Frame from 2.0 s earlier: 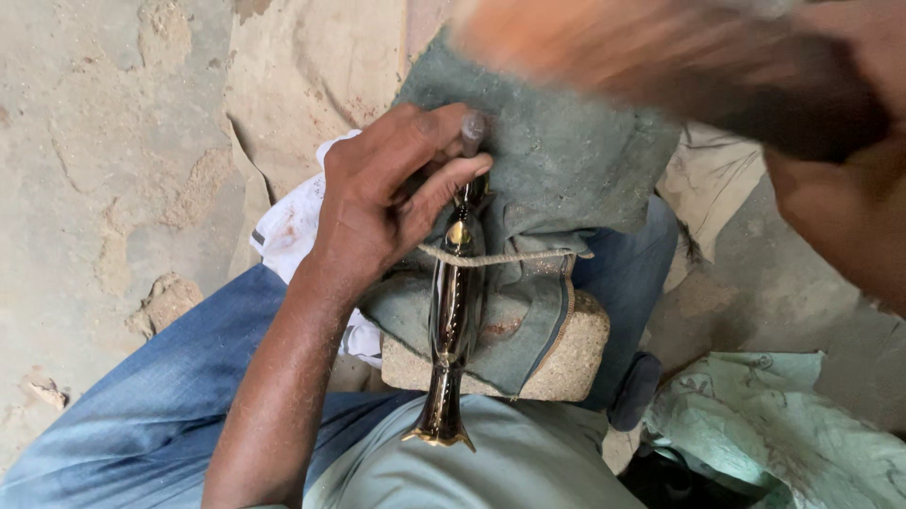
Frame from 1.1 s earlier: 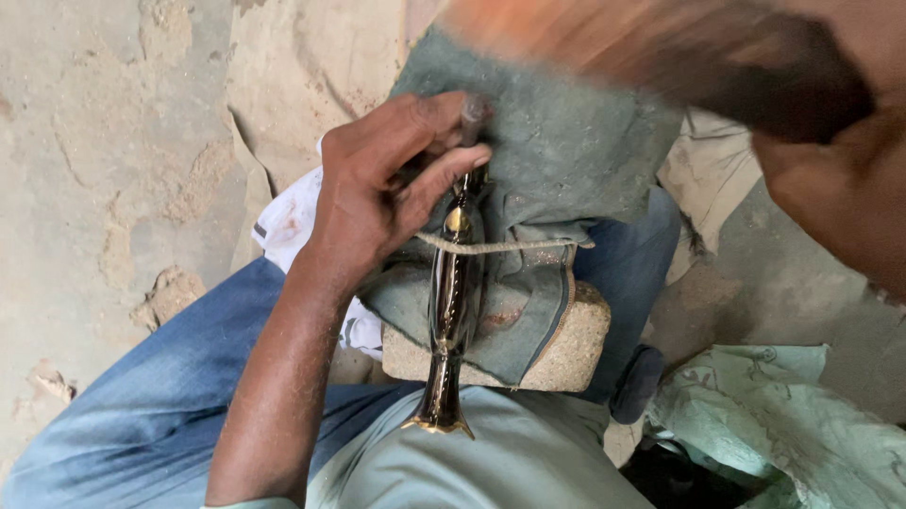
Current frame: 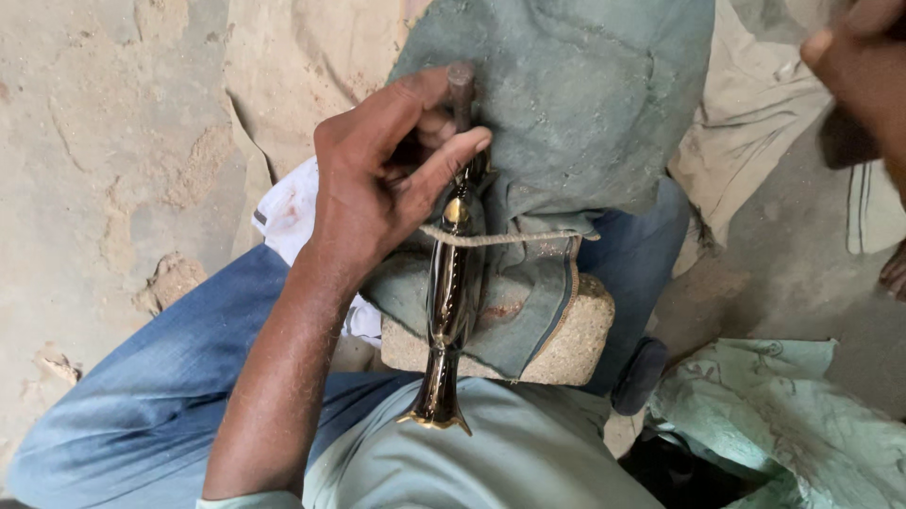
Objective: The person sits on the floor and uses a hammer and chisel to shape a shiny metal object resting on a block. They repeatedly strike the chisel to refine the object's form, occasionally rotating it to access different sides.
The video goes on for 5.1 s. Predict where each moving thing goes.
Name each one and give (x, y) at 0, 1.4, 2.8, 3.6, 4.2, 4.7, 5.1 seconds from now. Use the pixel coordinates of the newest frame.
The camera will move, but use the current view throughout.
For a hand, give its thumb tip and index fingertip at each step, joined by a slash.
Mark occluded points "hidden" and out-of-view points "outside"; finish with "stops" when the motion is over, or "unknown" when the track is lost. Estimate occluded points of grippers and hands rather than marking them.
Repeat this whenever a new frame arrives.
wooden mallet stick: (861, 85) (759, 147) hidden hidden hidden hidden hidden
metal chisel: (462, 99) (297, 129) hidden hidden hidden hidden hidden
shiny brass ornament: (450, 286) (450, 286) (512, 302) (497, 258) (501, 289) (487, 322) (496, 327)
left hand: (480, 146)/(455, 77) (344, 144)/(323, 140) (454, 330)/(470, 318) (446, 288)/(460, 273) (453, 290)/(459, 279) (430, 315)/(451, 270) (449, 349)/(473, 300)
right hand: (764, 85)/(778, 83) (685, 204)/(736, 151) (520, 318)/(528, 267) (505, 306)/(523, 224) (551, 304)/(573, 224) (506, 352)/(510, 281) (639, 271)/(652, 226)

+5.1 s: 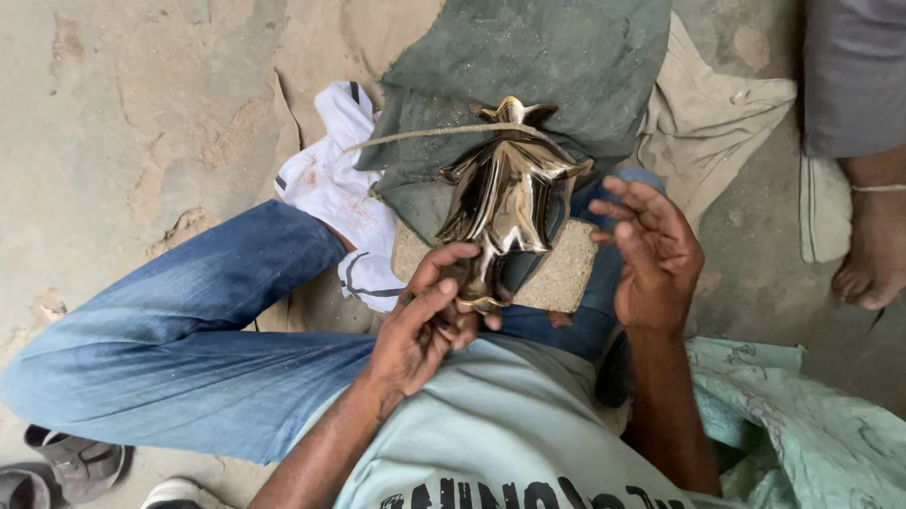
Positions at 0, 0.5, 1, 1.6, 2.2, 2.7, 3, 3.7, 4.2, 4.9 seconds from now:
wooden mallet stick: hidden hidden hidden hidden hidden hidden (605, 253) (817, 149) (879, 76) (682, 128)
metal chisel: hidden hidden hidden hidden (396, 229) (419, 172) (431, 109) (528, 61) (545, 84) (528, 86)
shiny brass ornament: (503, 198) (499, 186) (480, 178) (509, 184) (495, 198) stops
left hand: (451, 276)/(474, 245) (438, 267)/(452, 265) (420, 259)/(449, 260) (480, 237)/(502, 234) (414, 241)/(405, 207) (440, 186)/(446, 161) (455, 158)/(443, 120) (528, 112)/(529, 33) (535, 123)/(545, 60) (527, 129)/(532, 80)
right hand: (620, 225)/(631, 186) (512, 256)/(514, 214) (487, 247)/(484, 189) (503, 252)/(532, 187) (611, 129)/(622, 97) (552, 170)/(566, 157) (629, 192)/(645, 159) (702, 203)/(772, 123) (745, 179)/(786, 140) (778, 177)/(812, 144)

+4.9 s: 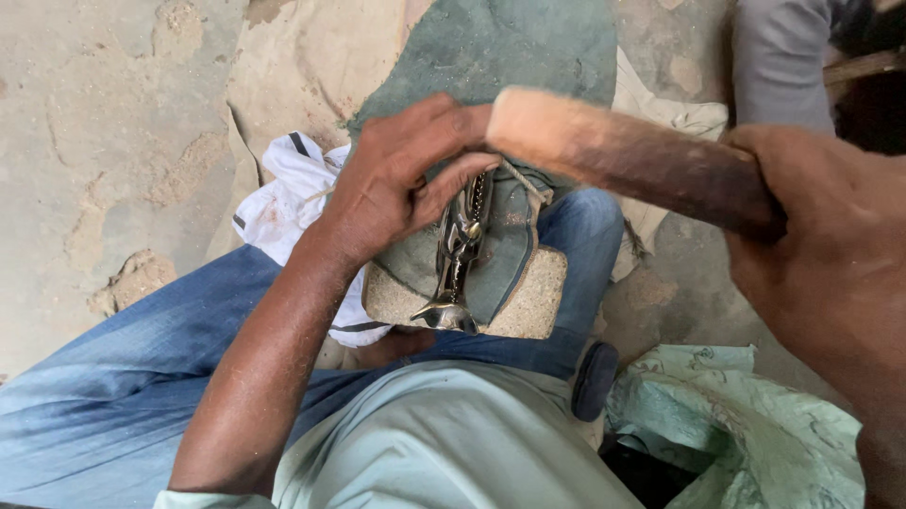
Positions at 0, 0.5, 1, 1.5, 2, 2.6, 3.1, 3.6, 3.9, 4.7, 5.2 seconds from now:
wooden mallet stick: (637, 158) (710, 92) (702, 182) (769, 186) (707, 160) (629, 226) (889, 203) (728, 216) (875, 179) (880, 177) (708, 136)
metal chisel: (492, 125) (481, 124) (413, 153) (466, 178) (465, 204) (469, 207) (472, 210) (482, 225) (479, 197) (488, 195) (464, 185)
left hand: (494, 164)/(496, 120) (488, 158)/(480, 98) (441, 195)/(422, 154) (478, 223)/(465, 152) (479, 233)/(470, 189) (473, 235)/(476, 202) (479, 230)/(478, 188) (476, 236)/(485, 208) (483, 227)/(469, 187) (482, 225)/(481, 179) (475, 221)/(449, 167)
right hand: (725, 202)/(751, 173) (659, 204)/(677, 170) (657, 227)/(668, 195) (672, 273)/(693, 217) (700, 261)/(736, 178) (744, 267)/(766, 233) (739, 258)/(788, 224) (739, 267)/(768, 219) (733, 233)/(770, 193) (762, 227)/(778, 194) (776, 229)/(799, 208)

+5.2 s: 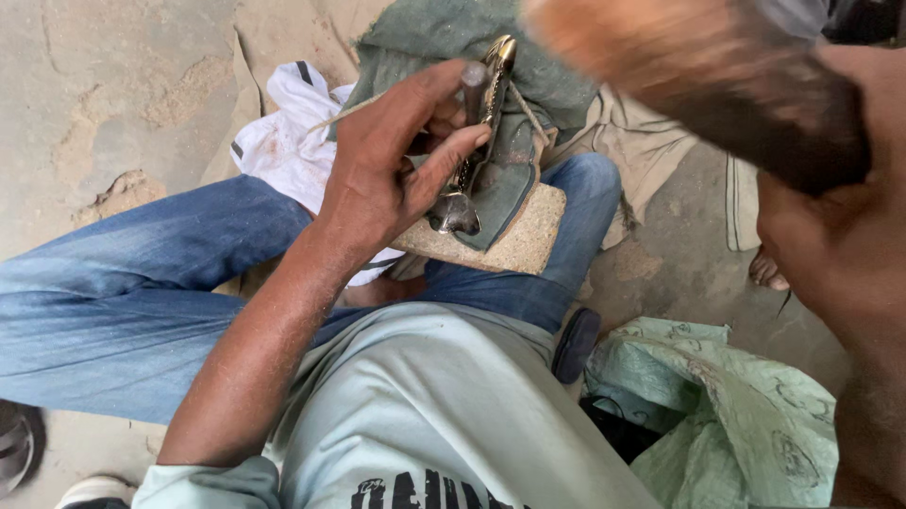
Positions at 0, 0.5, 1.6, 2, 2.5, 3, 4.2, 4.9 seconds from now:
wooden mallet stick: (708, 78) (672, 86) (673, 87) (669, 67) (612, 12) (664, 11) (608, 87) (737, 54)
metal chisel: (474, 95) (480, 120) outside (478, 26) (498, 16) (502, 23) (494, 34) (485, 33)
left hand: (481, 138)/(463, 71) (481, 149)/(479, 101) (422, 29)/outside (479, 63)/(476, 22) (495, 56)/outside (499, 67)/outside (500, 60)/outside (493, 67)/(490, 12)
right hand: (763, 170)/(786, 148) (756, 174)/(771, 100) (631, 177)/(656, 154) (646, 142)/(672, 111) (659, 64)/(676, 14) (646, 68)/(663, 37) (678, 103)/(684, 73) (678, 82)/(675, 47)

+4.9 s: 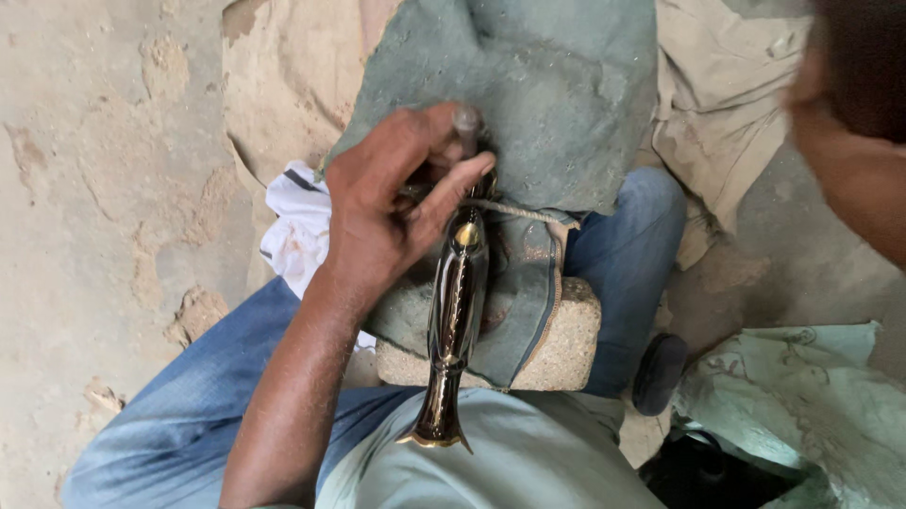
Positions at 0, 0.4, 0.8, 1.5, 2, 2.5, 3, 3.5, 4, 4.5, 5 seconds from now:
wooden mallet stick: (864, 64) (654, 76) (646, 72) (638, 91) (643, 58) (763, 117) (626, 158) (661, 127) (660, 103) (653, 76) (607, 338)
metal chisel: (467, 134) (474, 135) (475, 136) (483, 129) (462, 126) (442, 147) (429, 178) (446, 157) (411, 141) (418, 137) (410, 254)
shiny brass ornament: (456, 304) (456, 304) (456, 304) (456, 304) (456, 304) (456, 304) (456, 304) (456, 304) (456, 304) (456, 304) (448, 261)
left hand: (487, 165)/(466, 112) (487, 172)/(474, 108) (485, 171)/(462, 133) (484, 175)/(473, 107) (477, 174)/(461, 108) (452, 184)/(444, 126) (432, 203)/(430, 169) (451, 188)/(438, 147) (444, 171)/(425, 148) (436, 162)/(417, 139) (448, 387)/(420, 345)
right hand: (761, 114)/(752, 61) (753, 134)/(747, 91) (747, 120)/(742, 79) (768, 143)/(748, 84) (771, 133)/(747, 67) (668, 179)/(688, 112) (554, 290)/(559, 226) (607, 254)/(614, 193) (698, 187)/(730, 93) (730, 168)/(747, 68) (588, 355)/(608, 286)

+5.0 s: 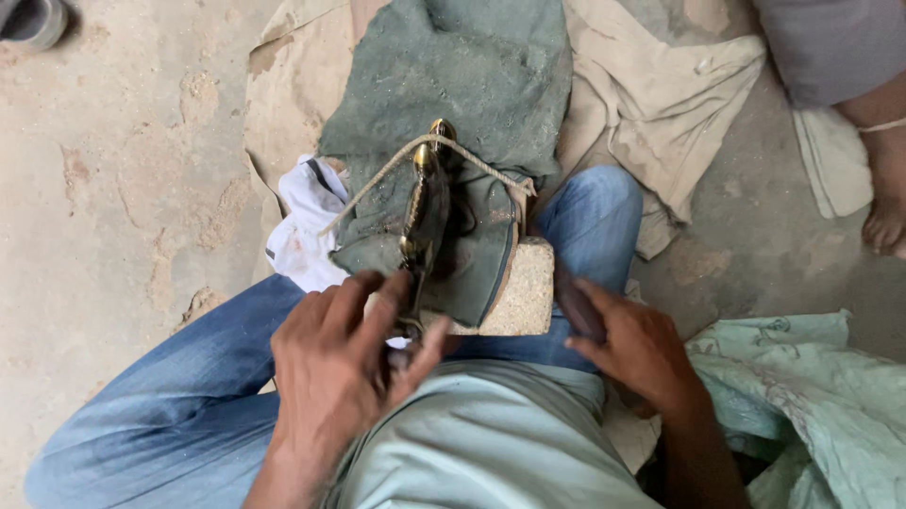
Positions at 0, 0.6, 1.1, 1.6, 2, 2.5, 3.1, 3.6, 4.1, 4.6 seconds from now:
wooden mallet stick: (580, 311) (554, 398) (554, 398) (554, 398) (554, 398) (554, 398) (554, 398) (554, 398) (554, 398) (578, 379)
metal chisel: (394, 223) (391, 320) (424, 332) (423, 343) (450, 359) (431, 337) (438, 332) (434, 349) (423, 354) (401, 342)
shiny brass ornament: (425, 219) (432, 229) (458, 239) (450, 251) (481, 276) (462, 286) (440, 274) (462, 287) (450, 290) (428, 273)
grey-green cloth: (460, 113) (460, 113) (460, 113) (481, 102) (497, 92) (503, 128) (481, 147) stops
thin rope loop: (432, 139) (432, 139) (432, 139) (432, 139) (432, 139) (432, 139) (351, 290) (450, 215) (399, 215) (399, 215)
left hand: (424, 324)/(398, 284) (413, 292)/(419, 285) (449, 305)/(457, 292) (450, 315)/(451, 296) (482, 337)/(488, 313) (465, 318)/(479, 321) (467, 319)/(491, 323) (476, 335)/(475, 366) (459, 346)/(473, 360) (443, 329)/(431, 340)
right hand: (569, 341)/(583, 274) (547, 313)/(548, 286) (450, 80)/(446, 37) unknown

